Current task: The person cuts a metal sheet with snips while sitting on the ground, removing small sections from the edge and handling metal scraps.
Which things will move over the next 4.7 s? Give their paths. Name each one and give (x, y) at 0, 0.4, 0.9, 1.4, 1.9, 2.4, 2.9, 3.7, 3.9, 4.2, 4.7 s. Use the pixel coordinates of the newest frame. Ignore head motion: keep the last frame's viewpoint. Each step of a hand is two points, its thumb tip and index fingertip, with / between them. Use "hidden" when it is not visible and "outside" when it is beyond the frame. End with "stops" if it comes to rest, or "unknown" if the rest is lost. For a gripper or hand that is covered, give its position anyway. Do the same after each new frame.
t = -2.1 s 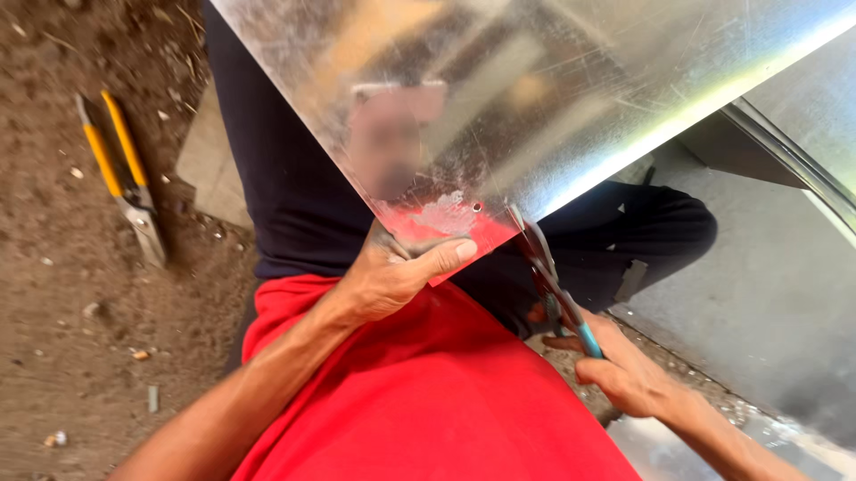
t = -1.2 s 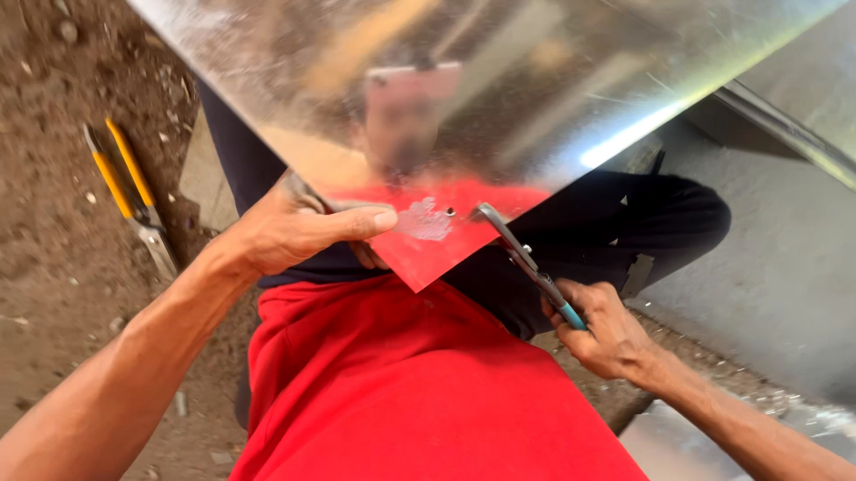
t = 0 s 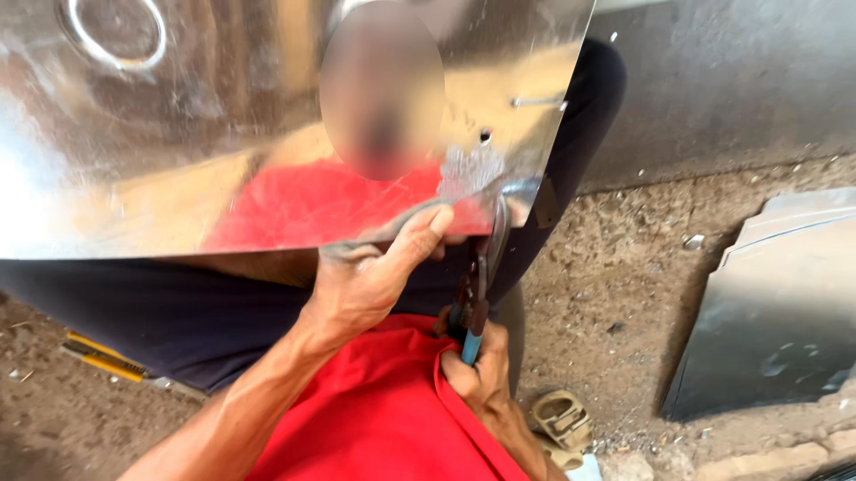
large shiny metal sheet: (281, 120) (273, 107) (267, 98) (241, 86) (154, 89) (290, 28) (323, 50) (159, 124) (143, 217) (144, 234) (152, 239)
teal-handled snips: (481, 281) (478, 269) (486, 264) (498, 276) (493, 272) (497, 272) (503, 258) (471, 311) (487, 350) (372, 333) (381, 314)
small rectangular metal strip: hidden hidden (527, 167) (533, 162) hidden hidden hidden hidden (369, 253) stops
left hand: (434, 230)/(439, 206) (436, 243)/(442, 218) (436, 244)/(448, 239) (435, 191)/(445, 166) (426, 215)/(432, 180) (519, 184)/(508, 159) (539, 202)/(537, 175) (407, 255)/(412, 242) (178, 325)/(172, 316) (205, 377)/(171, 323) (204, 385)/(160, 316)
right hand: (453, 355)/(440, 322) (449, 343)/(436, 308) (457, 318)/(446, 287) (491, 334)/(490, 320) (476, 333)/(474, 322) (434, 355)/(420, 299) (441, 330)/(432, 322) (461, 394)/(454, 386) (517, 401)/(499, 369) (427, 400)/(378, 337) (414, 367)/(413, 348)

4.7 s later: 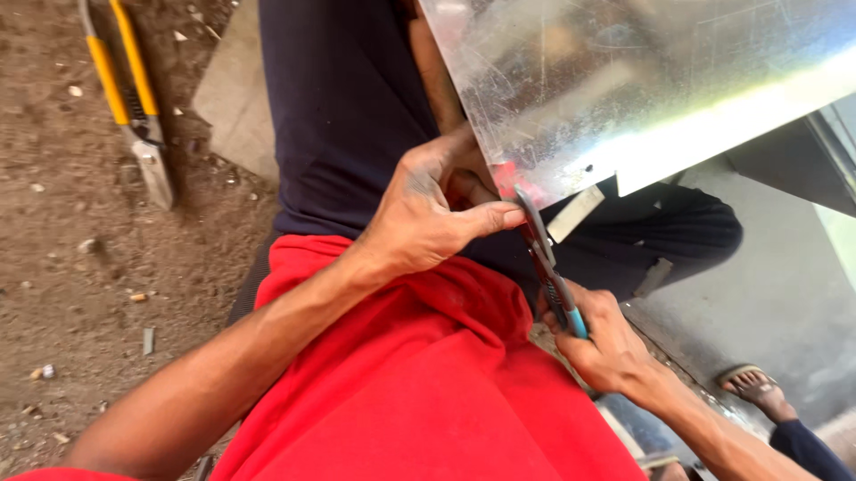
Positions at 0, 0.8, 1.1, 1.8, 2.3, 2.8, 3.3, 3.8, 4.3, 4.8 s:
large shiny metal sheet: (615, 80) (591, 30) (591, 30) outside (692, 70) (701, 72) (723, 83) (709, 79) (690, 79) (705, 65)
teal-handled snips: (548, 270) (525, 287) (520, 279) (589, 293) (620, 304) (581, 335) (640, 292) (648, 302) (646, 283) (628, 286)
small narrow metal strip: (508, 187) (475, 208) (426, 158) hidden hidden hidden hidden hidden hidden hidden
left hand: (514, 216)/(511, 128) (494, 231)/(490, 221) (453, 182)/(451, 163) (651, 196)/(654, 167) (684, 252)/(681, 230) (611, 66)/(603, 53) (714, 178)/(717, 157) (692, 182)/(687, 178) (709, 231)/(713, 215) (757, 231)/(746, 222)
right hand: (556, 328)/(549, 313) (544, 341)/(545, 333) (520, 336)/(518, 327) (536, 351)/(530, 301) (575, 348)/(567, 331) (545, 370)/(532, 360) (624, 369)/(609, 318) (652, 371)/(646, 362) (577, 318)/(573, 274) (577, 338)/(602, 327)

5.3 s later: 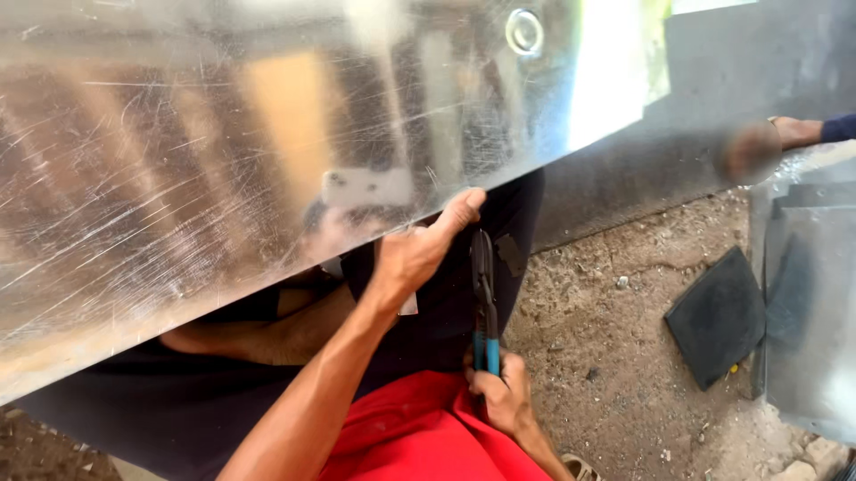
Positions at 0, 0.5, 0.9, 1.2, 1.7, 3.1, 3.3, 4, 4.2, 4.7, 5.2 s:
large shiny metal sheet: (294, 140) (196, 145) outside outside (18, 403) (57, 376) (48, 378) outside (24, 327) (111, 296) (142, 249)
teal-handled snips: (484, 305) (501, 269) (454, 275) (293, 368) (248, 379) (344, 271) (356, 266) (404, 367) stops
small dark notched metal template: (511, 254) (511, 254) (511, 254) (511, 254) (511, 254) (511, 254) (511, 254) (511, 254) (511, 254) (482, 238) (429, 241)
small rectangular metal strip: (408, 302) (408, 302) (408, 302) (408, 302) (408, 302) (408, 302) (408, 302) (349, 258) (329, 242) hidden hidden
left hand: (472, 203)/(475, 200) (65, 341)/outside (21, 401)/(61, 372) (110, 383)/(92, 351) (115, 411)/(150, 373) (263, 274)/(271, 255) (258, 228)/(285, 216) (312, 336)/(264, 305) outside outside (273, 327)/(264, 304)
right hand: (479, 380)/(470, 366) (579, 329)/(560, 292) (477, 321)/(465, 307) (404, 391)/(374, 368) (377, 375)/(347, 352) (410, 319)/(414, 309) (444, 295)/(437, 259) (351, 270)/(352, 251) (340, 251)/(344, 235) (457, 254)/(483, 237) (425, 253)/(432, 234)

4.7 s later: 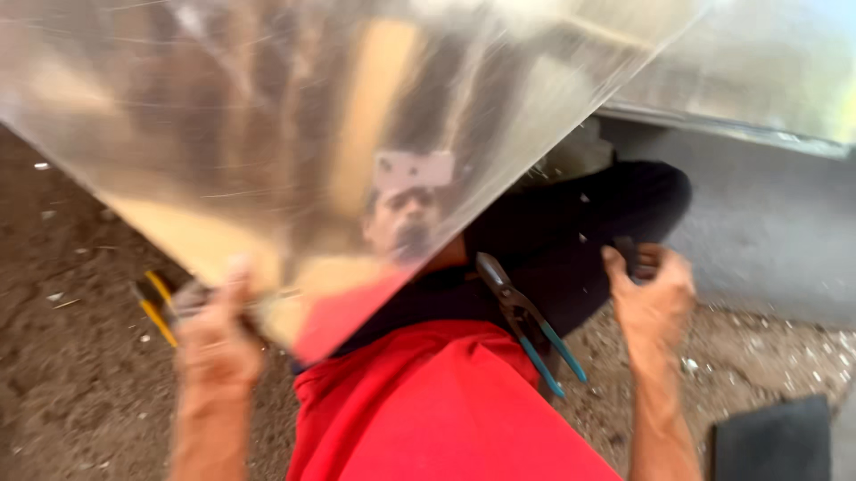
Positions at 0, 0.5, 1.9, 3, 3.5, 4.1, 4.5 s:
large shiny metal sheet: (334, 127) (403, 95) (382, 52) (504, 97) (500, 97) (514, 108) (537, 124)
teal-handled snips: (522, 314) (522, 314) (522, 314) (522, 314) (522, 314) (575, 356) (606, 320)
small dark notched metal template: (629, 255) (605, 224) hidden (644, 293) (607, 282) (575, 272) (575, 272)
left hand: (242, 268)/(241, 280) (456, 214)/(451, 195) (446, 216)/(443, 189) (542, 217)/(534, 164) (509, 206)/(513, 177) (603, 245)/(593, 238) (610, 251)/(597, 191)
right hand: (607, 254)/(641, 252) (609, 227)/(626, 214) (526, 292)/(501, 287) (678, 292)/(685, 282) (584, 346)/(637, 325) (539, 409)/(529, 386) (569, 395)/(552, 348)

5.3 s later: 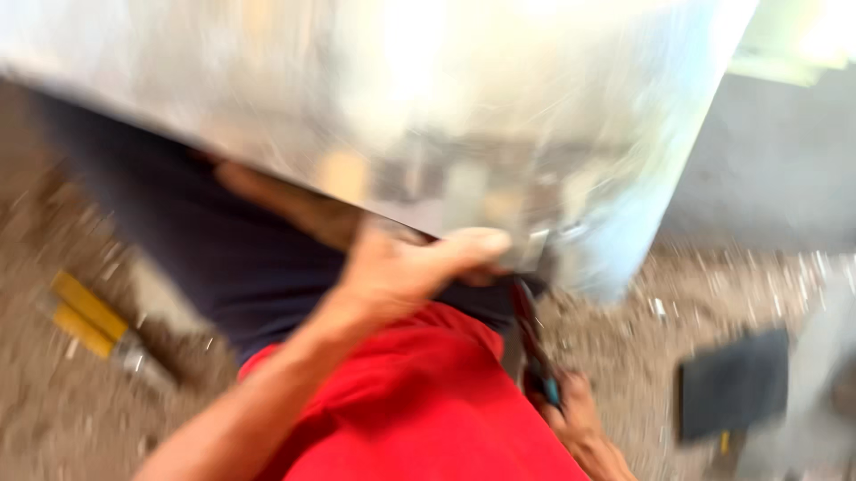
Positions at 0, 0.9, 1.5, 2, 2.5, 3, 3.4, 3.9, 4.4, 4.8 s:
large shiny metal sheet: (415, 107) (304, 106) (287, 73) (262, 61) (197, 39) (263, 52) (234, 72) (223, 77) (332, 29) (504, 43)
teal-handled snips: (532, 345) (387, 280) (375, 261) (336, 251) (413, 287) (472, 192) (386, 221) (387, 194) (502, 215) (565, 265)
small rectangular metal strip: hidden (381, 201) (394, 216) (404, 246) (290, 181) (372, 194) (437, 204) stops
left hand: (490, 239)/(486, 222) (294, 244)/(309, 249) (277, 236)/(297, 254) (282, 250)/(297, 270) (159, 209)/(140, 206) (303, 244)/(311, 270) (223, 250)/(227, 222) (214, 244)/(217, 214) (373, 159)/(360, 136) (617, 161)/(607, 154)
right hand: (540, 396)/(534, 370) (451, 353)/(419, 308) (433, 329)/(434, 311) (404, 323)/(400, 302) (452, 335)/(438, 314) (493, 266)/(466, 237) (467, 262)/(425, 239) (457, 214)/(447, 204) (541, 291)/(505, 270) (538, 273)/(503, 279)

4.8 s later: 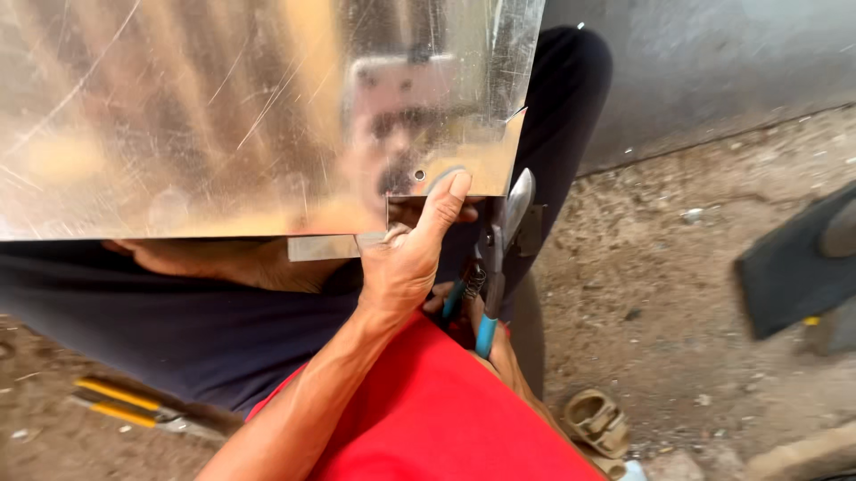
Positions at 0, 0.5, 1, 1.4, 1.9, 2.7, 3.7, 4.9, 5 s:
large shiny metal sheet: (267, 114) (303, 105) (269, 106) (49, 226) (82, 199) (74, 217) (73, 198) (70, 201) (61, 197)
teal-handled snips: (492, 261) (491, 249) (501, 235) (437, 315) (381, 243) (353, 185) (332, 184) (324, 218) (340, 198)
left hand: (462, 190)/(457, 176) (476, 187)/(468, 169) (460, 202)/(465, 192) (184, 317)/(177, 311) (213, 335)/(190, 305) (132, 295)/(91, 268) (142, 286)/(142, 271) (144, 291)/(142, 274) (136, 320)/(132, 301)
right hand: (466, 280)/(437, 292) (459, 287)/(443, 291) (450, 301)/(452, 278) (471, 350)/(482, 330) (443, 301)/(393, 265) (406, 213)/(403, 200) (392, 232)/(373, 212) (380, 267)/(370, 241) (396, 244)/(378, 217)

